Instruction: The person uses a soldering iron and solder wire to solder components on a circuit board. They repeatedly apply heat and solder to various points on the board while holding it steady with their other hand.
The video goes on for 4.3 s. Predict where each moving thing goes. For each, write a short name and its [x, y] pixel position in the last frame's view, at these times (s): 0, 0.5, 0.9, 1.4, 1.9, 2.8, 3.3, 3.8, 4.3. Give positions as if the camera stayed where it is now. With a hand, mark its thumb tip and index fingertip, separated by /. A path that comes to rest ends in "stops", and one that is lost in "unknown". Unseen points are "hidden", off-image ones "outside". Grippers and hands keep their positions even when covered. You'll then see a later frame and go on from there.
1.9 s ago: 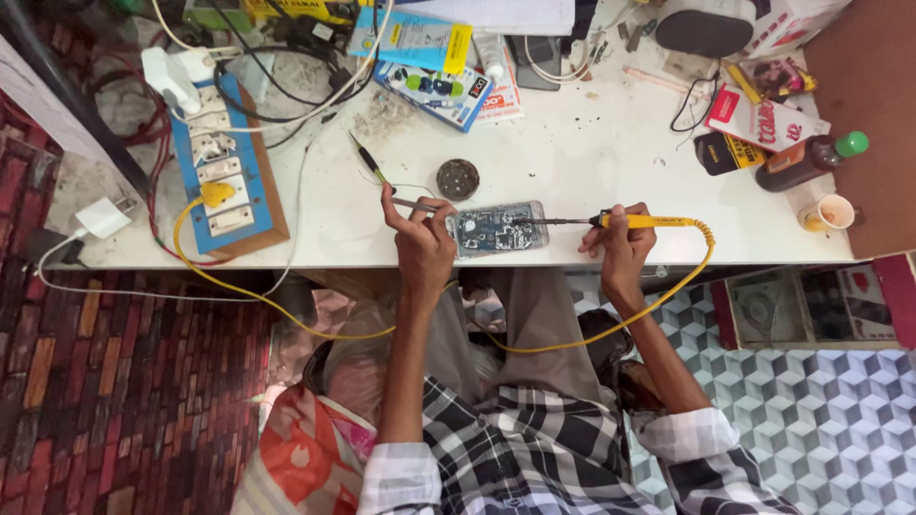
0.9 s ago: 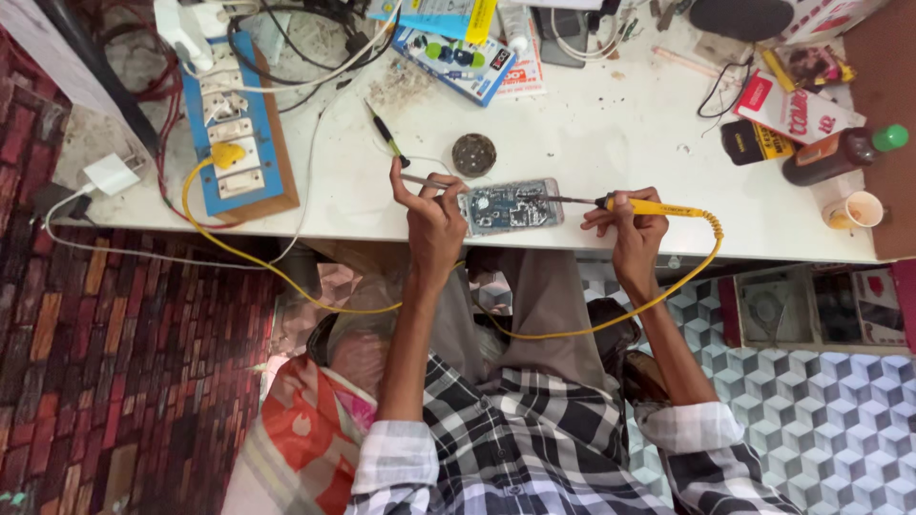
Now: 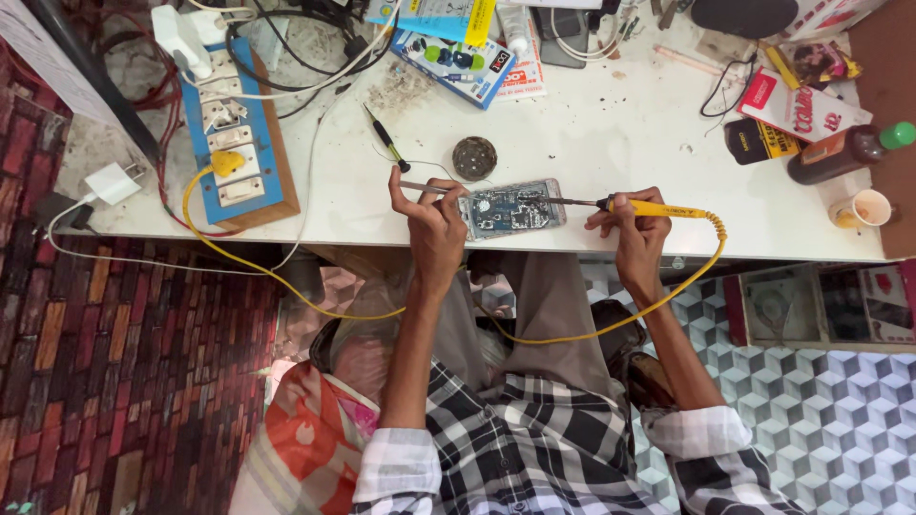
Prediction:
yellow soldering iron: [614, 205] [641, 194] [643, 191] [645, 207] [639, 206] [636, 204] [631, 202] [625, 207] [625, 206]
metal tweezers: [434, 189] [436, 189] [441, 183] [446, 179] [456, 192] [447, 201] [451, 198] stops
left hand: [449, 191]/[400, 166] [452, 191]/[403, 168] [458, 186]/[400, 156] [459, 174]/[394, 152] [457, 188]/[420, 159] [430, 189]/[441, 183] [446, 185]/[457, 190] [449, 185]/[461, 187] [451, 189]/[462, 184]
right hand: [623, 194]/[621, 202] [651, 191]/[645, 192] [654, 189]/[648, 195] [659, 198]/[656, 206] [653, 201]/[647, 210] [649, 197]/[643, 207] [645, 195]/[637, 204] [639, 195]/[635, 207] [637, 196]/[632, 209]

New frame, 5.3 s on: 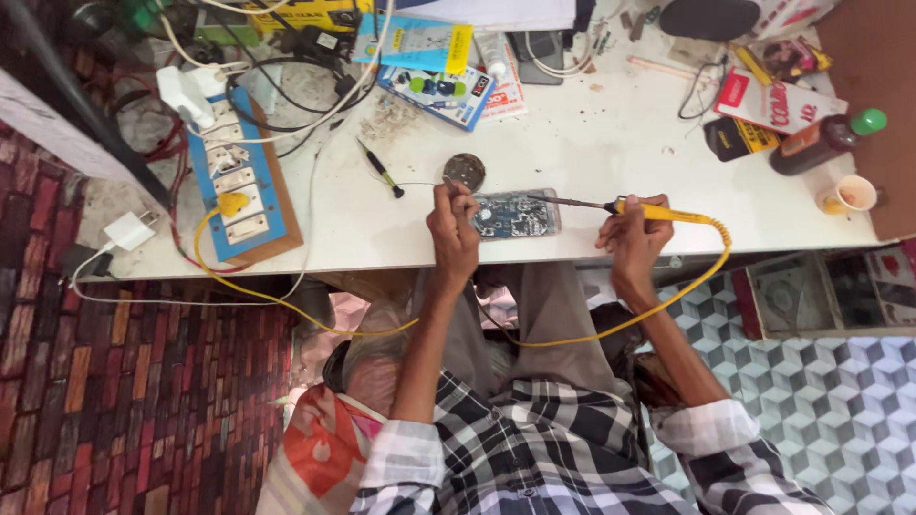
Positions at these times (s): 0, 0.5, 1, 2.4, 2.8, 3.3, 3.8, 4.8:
yellow soldering iron: [621, 207] [633, 199] [642, 207] [621, 209] [621, 211] [623, 209] [629, 208] [633, 211]
metal tweezers: [461, 202] [461, 205] [467, 195] [477, 183] [464, 189] [484, 186] [470, 183] [479, 193]
left hand: [459, 193]/[465, 193] [457, 198]/[463, 190] [462, 194]/[470, 187] [475, 194]/[484, 183] [466, 193]/[476, 185] [479, 198]/[488, 184] [470, 183]/[479, 178] [477, 190]/[488, 188]
right hand: [632, 195]/[630, 207] [649, 182]/[641, 200] [662, 193]/[650, 210] [633, 197]/[630, 212] [634, 197]/[631, 213] [637, 197]/[632, 210] [643, 196]/[638, 208] [646, 199]/[645, 213]

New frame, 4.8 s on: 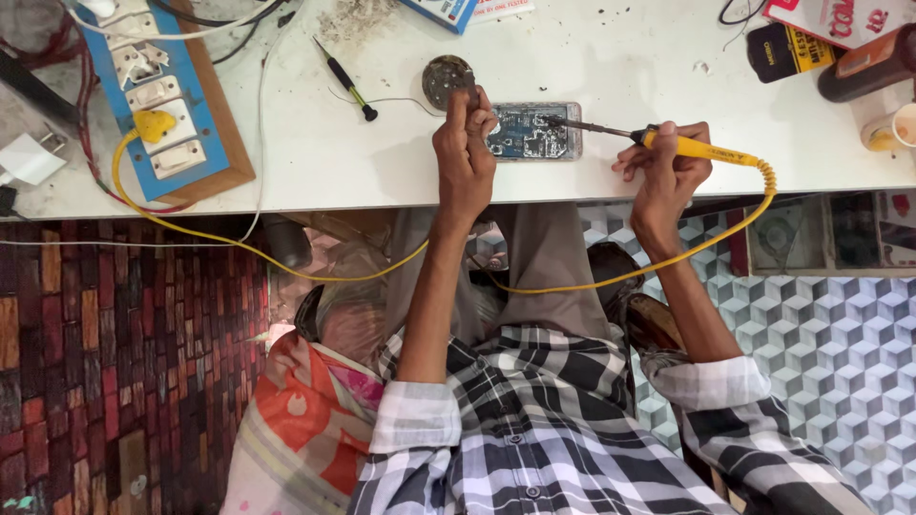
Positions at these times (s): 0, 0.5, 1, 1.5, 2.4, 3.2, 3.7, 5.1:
yellow soldering iron: [653, 139] [657, 140] [651, 122] [616, 96] [614, 99] [628, 96] stops
metal tweezers: [475, 113] [466, 97] [473, 106] [475, 101] [471, 103] [467, 95] [465, 85] [462, 84]
left hand: [473, 109]/[485, 107] [471, 104]/[476, 88] [472, 114]/[484, 98] [473, 120]/[486, 99] [469, 113]/[483, 95] [468, 109]/[480, 91] [468, 106]/[478, 85] [461, 115]/[467, 81]
right hand: [671, 124]/[666, 141] [678, 124]/[671, 144] [666, 99]/[661, 127] [611, 69]/[619, 103] [604, 72]/[619, 99] [627, 55]/[644, 102] [622, 51]/[648, 98] [643, 50]/[656, 101]

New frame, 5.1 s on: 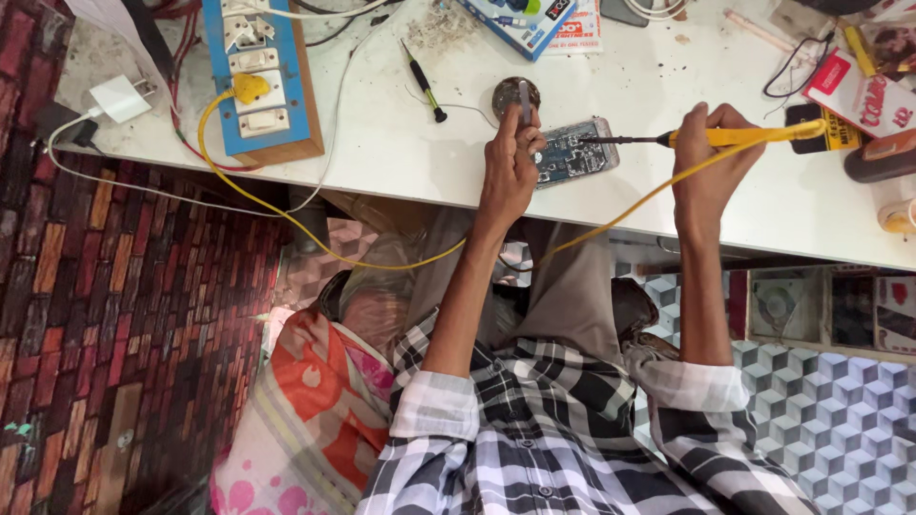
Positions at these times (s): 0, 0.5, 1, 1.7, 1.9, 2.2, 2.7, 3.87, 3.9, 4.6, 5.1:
yellow soldering iron: [678, 139] [689, 164] [701, 179] [710, 185] [707, 190] [719, 191] [725, 177] [708, 199] [708, 199] [696, 188] [692, 185]
metal tweezers: [525, 112] [540, 105] [536, 101] [526, 112] [524, 114] [519, 118] [513, 117] [511, 120] [510, 121] [505, 117] [506, 112]
right hand: [698, 107]/[703, 153] [706, 123]/[704, 174] [723, 148]/[717, 187] [756, 158]/[718, 191] [765, 182]/[708, 185] [754, 200]/[724, 185] [746, 181]/[729, 169] [732, 183]/[719, 200] [732, 182]/[719, 200] [715, 179]/[700, 186] [705, 175]/[693, 182]

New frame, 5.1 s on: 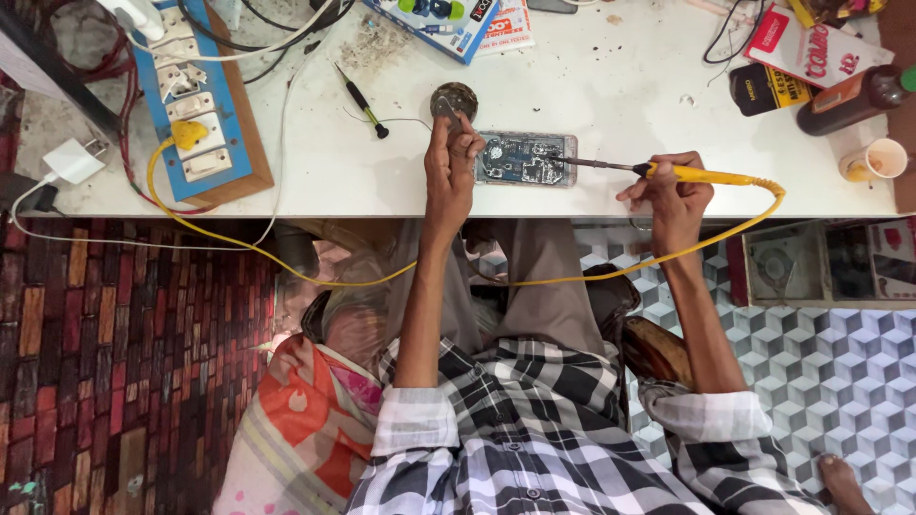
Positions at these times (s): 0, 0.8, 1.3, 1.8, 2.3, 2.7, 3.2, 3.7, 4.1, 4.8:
metal tweezers: [455, 123] [453, 124] [457, 128] [456, 129] [457, 130] [456, 125] [471, 120] [481, 106] [470, 123] [464, 127]
left hand: [464, 133]/[476, 128] [460, 134]/[471, 122] [463, 135]/[474, 120] [462, 137]/[471, 122] [465, 135]/[473, 126] [463, 132]/[470, 123] [469, 115]/[477, 110] [480, 99]/[485, 97] [469, 120]/[478, 116] [460, 125]/[467, 116]

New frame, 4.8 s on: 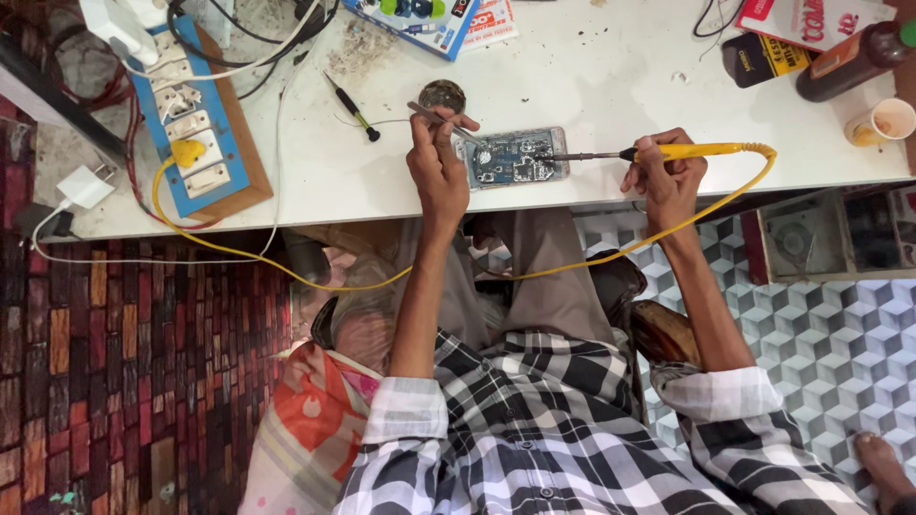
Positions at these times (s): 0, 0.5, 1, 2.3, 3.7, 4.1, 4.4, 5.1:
metal tweezers: [448, 124] [444, 124] [442, 126] [437, 127] [447, 132] [447, 136] [465, 142] [478, 149]
left hand: [443, 123]/[450, 114] [439, 122]/[445, 114] [438, 123]/[445, 115] [431, 126]/[436, 117] [443, 135]/[451, 121] [443, 134]/[452, 122] [465, 140]/[475, 142] [473, 152]/[487, 143]

